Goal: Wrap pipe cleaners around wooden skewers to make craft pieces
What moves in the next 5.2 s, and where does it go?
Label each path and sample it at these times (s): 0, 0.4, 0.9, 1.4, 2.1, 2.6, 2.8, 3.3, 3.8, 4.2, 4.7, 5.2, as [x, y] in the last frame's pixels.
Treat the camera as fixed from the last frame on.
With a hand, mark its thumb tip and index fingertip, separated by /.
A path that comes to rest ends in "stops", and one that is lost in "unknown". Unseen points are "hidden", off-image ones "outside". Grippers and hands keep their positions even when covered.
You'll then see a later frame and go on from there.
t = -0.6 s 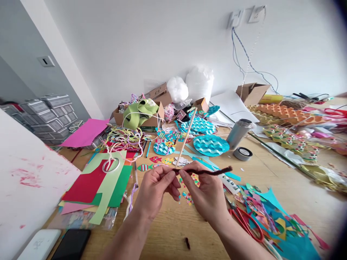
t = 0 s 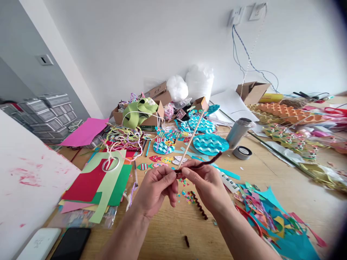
wooden skewer: [188, 146] [194, 148] [188, 144] [189, 144] [193, 150] [194, 148] [194, 148] [190, 151] [193, 154] [195, 152] [193, 152] [191, 151]
left hand: [177, 173]/[176, 180] [180, 173]/[181, 177] [174, 172]/[178, 169] [177, 173]/[179, 174] [179, 176]/[182, 179] [176, 174]/[178, 171] [176, 174]/[177, 171] [179, 175]/[181, 180] [180, 177]/[183, 183] [182, 176]/[181, 172] [175, 174]/[177, 171] [179, 176]/[179, 179]

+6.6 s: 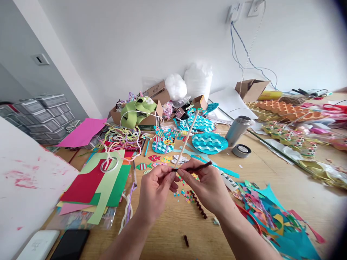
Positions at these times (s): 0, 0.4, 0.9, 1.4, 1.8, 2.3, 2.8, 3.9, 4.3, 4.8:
wooden skewer: [183, 149] [187, 152] [190, 154] [189, 152] [183, 150] [178, 152] [186, 160] [185, 154] [183, 155] [184, 158]
long dark brown pipe cleaner: [190, 170] [192, 172] [191, 173] [189, 171] [188, 170] [189, 172] [191, 177] [187, 170] [186, 171] [188, 175]
left hand: [176, 173]/[177, 173] [178, 175]/[179, 181] [176, 180]/[179, 186] [176, 175]/[179, 170] [175, 174]/[177, 166] [180, 176]/[179, 175] [179, 191]/[181, 190] [178, 176]/[179, 172] [178, 175]/[180, 174] [181, 182]/[184, 186]
right hand: [178, 170]/[178, 174] [180, 173]/[180, 178] [180, 178]/[179, 180] [178, 171]/[177, 172] [178, 170]/[178, 172] [180, 171]/[180, 176] [182, 179]/[182, 184] [180, 169]/[179, 173] [181, 169]/[180, 175] [183, 174]/[183, 181]

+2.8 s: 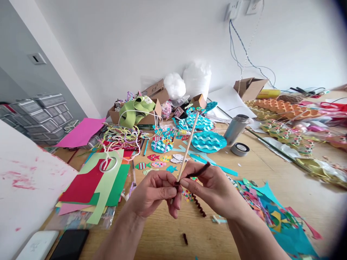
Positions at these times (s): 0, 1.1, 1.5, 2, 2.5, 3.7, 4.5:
long dark brown pipe cleaner: [189, 176] [185, 169] [185, 169] [186, 173] [185, 171] [178, 171] [178, 176]
left hand: [177, 190]/[179, 188] [176, 175]/[178, 171] [177, 174]/[179, 173] [179, 181]/[183, 184] [181, 181]/[185, 183] [177, 175]/[179, 176] [177, 180]/[179, 184]
right hand: [180, 178]/[181, 183] [178, 168]/[178, 172] [179, 169]/[178, 174] [181, 173]/[181, 180] [179, 171]/[178, 178] [180, 168]/[182, 174] [180, 173]/[181, 178]

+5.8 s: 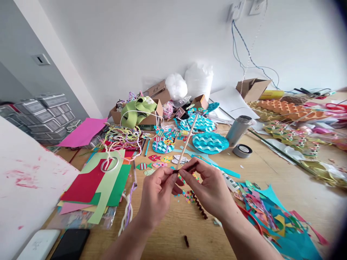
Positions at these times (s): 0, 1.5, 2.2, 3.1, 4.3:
wooden skewer: [182, 156] [185, 156] [187, 164] [184, 158] [190, 168]
long dark brown pipe cleaner: [178, 171] [178, 170] [179, 178] [178, 171] [183, 184]
left hand: [178, 174]/[180, 177] [178, 175]/[178, 171] [178, 180]/[181, 182] [175, 177]/[177, 171] [179, 188]/[184, 194]
right hand: [181, 170]/[181, 176] [180, 171]/[180, 173] [183, 176]/[184, 181] [182, 175]/[182, 173] [187, 179]/[189, 186]

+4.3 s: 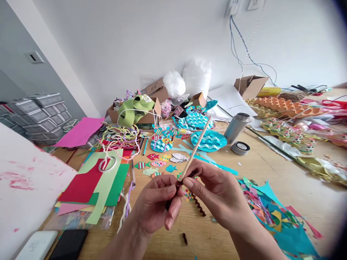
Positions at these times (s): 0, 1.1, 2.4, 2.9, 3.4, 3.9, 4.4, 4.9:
wooden skewer: [187, 166] [183, 159] [186, 168] [181, 164] [180, 163] [178, 164] [181, 167] [184, 171]
long dark brown pipe cleaner: [179, 183] [176, 171] [180, 180] [177, 173] [177, 173] [176, 173] [179, 180] [182, 183]
left hand: [176, 187]/[181, 193] [175, 176]/[178, 173] [182, 185]/[190, 191] [177, 179]/[181, 175] [177, 178]/[180, 176] [182, 177]/[183, 176] [182, 182]/[184, 185] [185, 186]/[189, 191]
right hand: [183, 178]/[185, 185] [180, 168]/[182, 174] [184, 175]/[186, 182] [179, 171]/[179, 175] [181, 170]/[180, 176] [182, 171]/[183, 180] [184, 173]/[188, 181] [185, 178]/[187, 181]

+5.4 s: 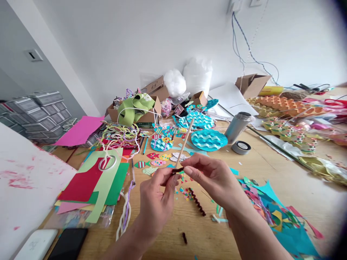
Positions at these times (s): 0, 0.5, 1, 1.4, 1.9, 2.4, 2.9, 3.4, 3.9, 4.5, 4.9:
wooden skewer: [177, 163] [181, 167] [187, 173] [186, 173] [179, 168] [179, 167] [180, 168] [184, 173] [180, 173] [177, 166] [175, 165]
long dark brown pipe cleaner: [175, 171] [177, 173] [182, 181] [181, 181] [173, 176] [173, 175] [176, 174] [178, 184] [173, 185] [172, 181] [170, 179]
left hand: [177, 178]/[178, 173] [181, 178]/[183, 178] [181, 184]/[186, 187] [182, 185]/[188, 191] [176, 180]/[179, 174] [175, 179]/[178, 173] [179, 175]/[180, 176] [182, 180]/[183, 183] [178, 174]/[176, 183] [177, 171]/[175, 177] [174, 169]/[172, 175]
right hand: [183, 169]/[181, 169] [182, 171]/[183, 179] [185, 177]/[188, 183] [185, 180]/[187, 184] [180, 170]/[181, 178] [180, 171]/[179, 176] [183, 172]/[185, 180] [185, 178]/[186, 180] [180, 176]/[181, 179] [178, 168]/[180, 174] [177, 166]/[180, 173]

